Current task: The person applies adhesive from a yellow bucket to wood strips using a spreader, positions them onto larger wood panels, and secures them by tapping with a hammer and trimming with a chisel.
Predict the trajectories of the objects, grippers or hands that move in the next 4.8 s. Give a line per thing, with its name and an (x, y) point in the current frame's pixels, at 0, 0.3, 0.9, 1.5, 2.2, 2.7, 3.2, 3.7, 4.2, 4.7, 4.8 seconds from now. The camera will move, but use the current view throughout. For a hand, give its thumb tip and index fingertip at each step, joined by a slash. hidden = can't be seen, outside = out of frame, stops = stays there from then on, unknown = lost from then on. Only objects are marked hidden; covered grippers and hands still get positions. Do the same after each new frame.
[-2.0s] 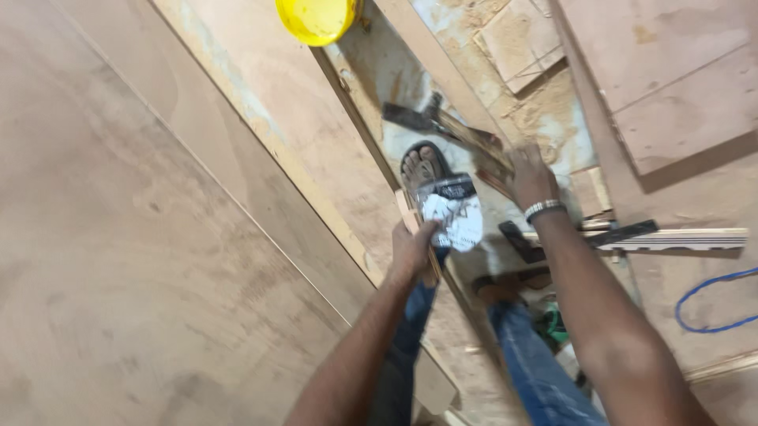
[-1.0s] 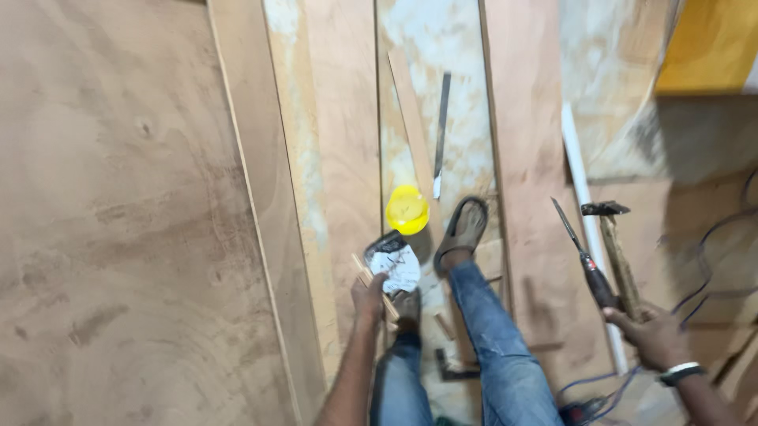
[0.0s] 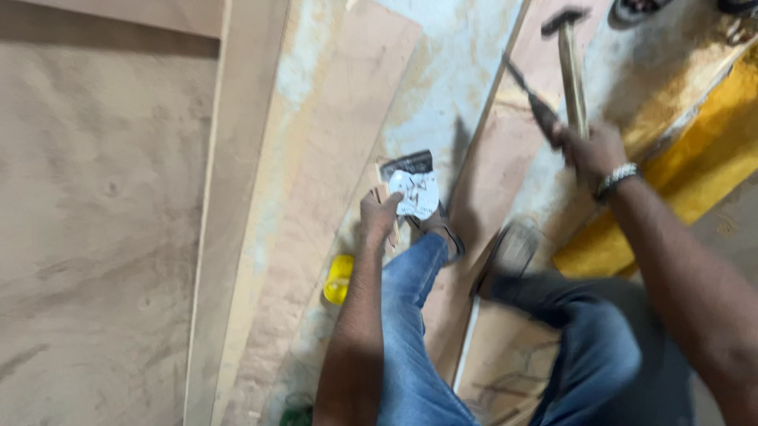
hammer with wooden handle: (573, 89) (544, 18) outside (471, 12) stops
chisel with dark handle: (535, 104) (519, 21) (473, 3) outside stops
plastic packet of nails: (412, 186) (422, 178) (442, 106) (436, 101) stops
longer wood strip: (386, 207) (402, 202) (421, 105) (404, 112) (394, 122) (394, 122) (394, 122) (394, 122) (394, 122) (403, 110) (404, 107)
shorter wood strip: hidden (397, 209) (429, 112) (412, 123) (410, 130) stops
long plywood plank: (314, 195) (314, 195) (314, 195) (314, 195) (314, 195) (314, 195) (327, 210) (290, 219) stops
left hand: (400, 194)/(395, 190) (414, 191)/(408, 193) (439, 112)/(427, 110) (423, 122)/(407, 121) (402, 166)/(397, 168) (372, 185)/(380, 190) (360, 175)/(361, 173) (346, 209)/(348, 220) (340, 264)/(341, 281) (331, 255)/(333, 273) (334, 253)/(337, 270)
right hand: (557, 129)/(563, 145) (528, 35)/(534, 50) (477, 44)/(491, 37) (477, 106)/(473, 94) (505, 135)/(486, 117) (435, 49)/(449, 24) (414, 20)/outside (389, 10)/(389, 17) (408, 27)/(411, 8) (413, 83)/(406, 83) (416, 84)/(404, 80)

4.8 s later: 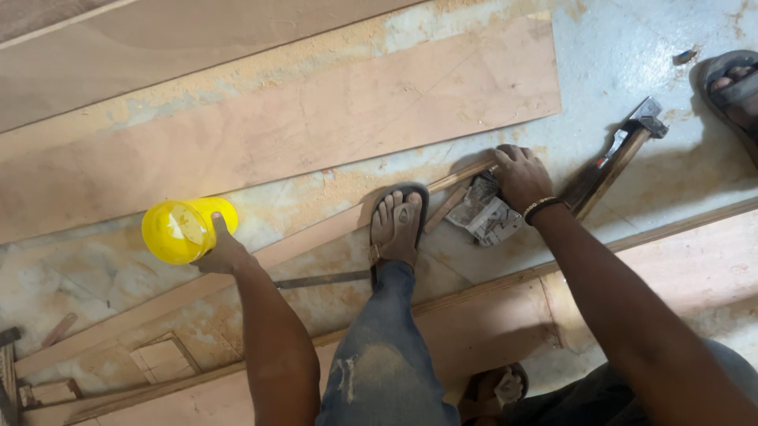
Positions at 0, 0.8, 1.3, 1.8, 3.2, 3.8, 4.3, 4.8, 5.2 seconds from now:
longer wood strip: (464, 175) (571, 91) (547, 67) (568, 97) stops
yellow adhesive bucket: (187, 230) (341, 201) (356, 191) (355, 190) (365, 184) (358, 192) stops
flat metal glue spreader: (285, 284) (285, 284) (285, 284) (285, 284) (285, 284) (280, 276) (282, 284) (279, 283) (310, 291)
left hand: (218, 216)/(194, 236) (365, 220)/(333, 204) (369, 228)/(353, 208) (345, 226)/(308, 182) (396, 211)/(371, 198) (309, 269)/(306, 278) (310, 283)/(314, 282) (303, 282)/(302, 280) (320, 297)/(324, 293)
right hand: (495, 171)/(490, 157) (566, 131)/(570, 118) (562, 99)/(561, 103) (547, 144)/(550, 147) (497, 217)/(499, 216) (467, 233)/(466, 230) (470, 231)/(468, 228) (364, 275)/(359, 269) (358, 294)/(350, 293)

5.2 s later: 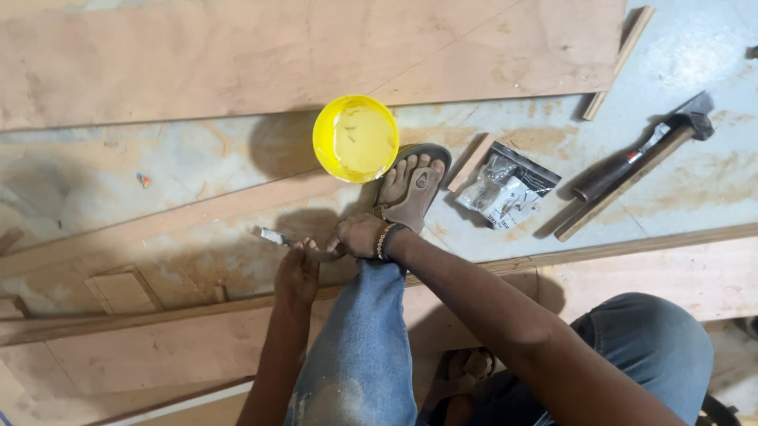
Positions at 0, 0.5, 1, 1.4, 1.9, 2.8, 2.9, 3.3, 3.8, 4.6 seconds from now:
longer wood strip: (618, 63) (618, 63) (618, 63) (618, 63) (618, 63) (618, 63) (618, 63) (626, 84) (336, 171) (303, 168)
flat metal glue spreader: (288, 241) (296, 179) (717, 114) outside (714, 212) (668, 87) (664, 75) (670, 119) (423, 150) (360, 160)
left hand: (298, 248)/(302, 245) (309, 207)/(310, 201) (480, 213)/(477, 201) (517, 162)/(501, 146) (566, 153)/(554, 139) (463, 202)/(459, 182) (463, 205)/(460, 183) (476, 184)/(483, 167) (324, 149)/(348, 130) (286, 152)/(301, 132)
right hand: (339, 253)/(330, 249) (342, 223)/(331, 199) (645, 168)/(625, 164) (691, 203)/(678, 194) (679, 249)/(671, 239) (602, 131)/(623, 128) (587, 116)/(612, 112) (590, 155)/(586, 162) (457, 178)/(438, 163) (375, 153)/(369, 158)

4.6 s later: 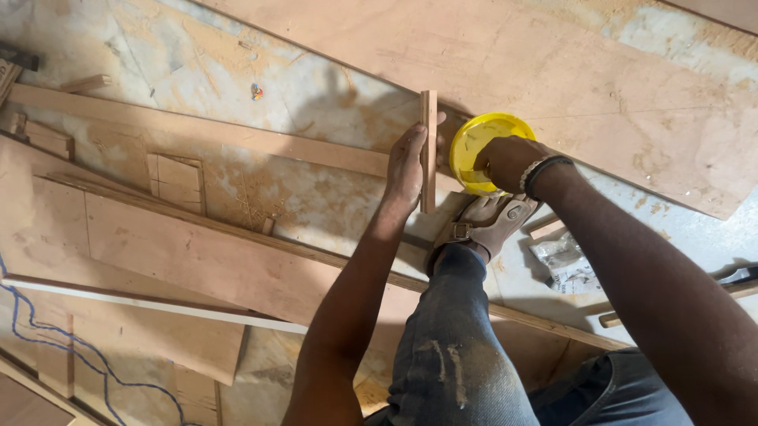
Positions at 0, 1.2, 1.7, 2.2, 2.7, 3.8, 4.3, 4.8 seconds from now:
longer wood strip: (429, 151) (636, 186) (659, 228) (643, 209) (619, 177) (600, 168) (592, 166) (578, 159)
flat metal glue spreader: (483, 169) (699, 218) (725, 217) (668, 227) (601, 254) (596, 245) (584, 226) (578, 223)
left hand: (421, 130)/(440, 118) (629, 162)/(642, 156) (654, 206)/(674, 192) (637, 190)/(655, 166) (616, 155)/(630, 128) (593, 149)/(612, 123) (584, 153)/(600, 124) (571, 150)/(587, 115)
right hand: (490, 168)/(478, 169) (697, 256)/(684, 219) (716, 253)/(739, 222) (673, 264)/(691, 235) (617, 281)/(623, 259) (612, 264)/(614, 242) (599, 252)/(600, 227) (590, 261)/(596, 234)

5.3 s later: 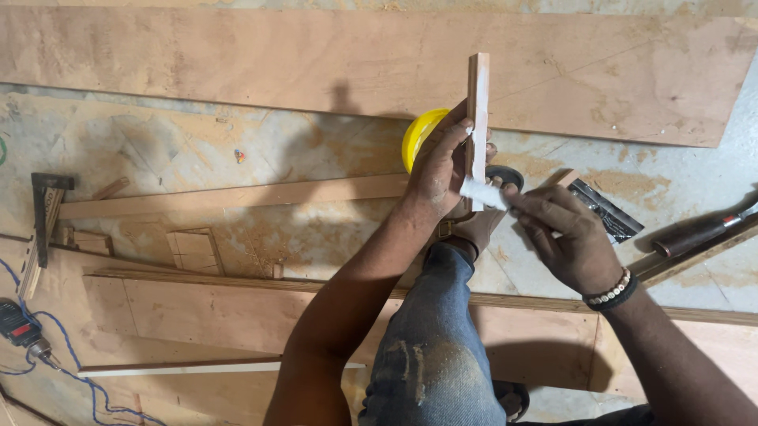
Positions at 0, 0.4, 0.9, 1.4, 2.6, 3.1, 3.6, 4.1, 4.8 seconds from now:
longer wood strip: (477, 133) (490, 144) (493, 143) (470, 142) (578, 129) (582, 140) (618, 133) (663, 137) (661, 133)
shorter wood strip: (563, 182) (563, 182) (563, 182) (563, 182) (563, 182) (718, 170) (735, 107) (741, 99) (749, 107)
flat metal glue spreader: (491, 196) (517, 131) (493, 153) (482, 175) hidden (470, 155) (470, 155) hidden hidden
left hand: (467, 123)/(479, 98) (488, 139)/(484, 107) (491, 139)/(489, 110) (458, 131)/(466, 109) (583, 121)/(582, 86) (593, 129)/(591, 97) (636, 121)/(628, 95) (678, 132)/(664, 104) (675, 129)/(658, 102)
right hand: (522, 230)/(509, 203) (540, 162)/(528, 140) (517, 175)/(509, 168) (497, 210)/(499, 197) (590, 217)/(586, 222) (690, 175)/(701, 173) (710, 113)/(725, 110) (712, 113)/(724, 111) (730, 117)/(725, 113)

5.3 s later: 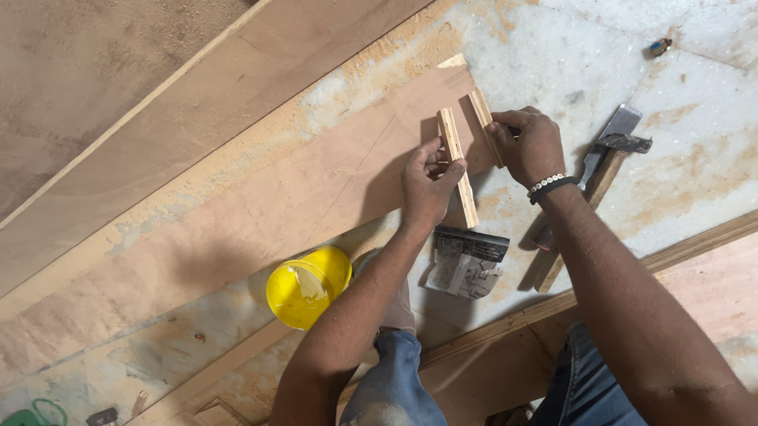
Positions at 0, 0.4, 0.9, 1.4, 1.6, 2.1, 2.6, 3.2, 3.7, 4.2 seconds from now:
longer wood strip: (458, 168) (460, 146) (465, 130) (468, 126) (471, 124) (471, 116) stops
shorter wood strip: (488, 128) (490, 128) (490, 128) (490, 128) (488, 126) (485, 117) (493, 113) (493, 114) (489, 117) (487, 121)
left hand: (462, 161)/(443, 138) (467, 144)/(414, 102) (481, 182)/(433, 90) (484, 189)/(453, 107) (489, 189)/(457, 108) (487, 161)/(456, 101) (488, 162)/(458, 101) (479, 166)/(456, 105) (469, 162)/(455, 102) (481, 157)/(457, 100)
right hand: (493, 126)/(493, 118) (490, 201)/(494, 190) (483, 186)/(488, 180) (512, 176)/(517, 173) (499, 148)/(505, 137) (492, 141)/(497, 133) (493, 139)/(495, 134) (491, 141)/(488, 138) (491, 138)/(492, 135) (490, 151)/(503, 127)

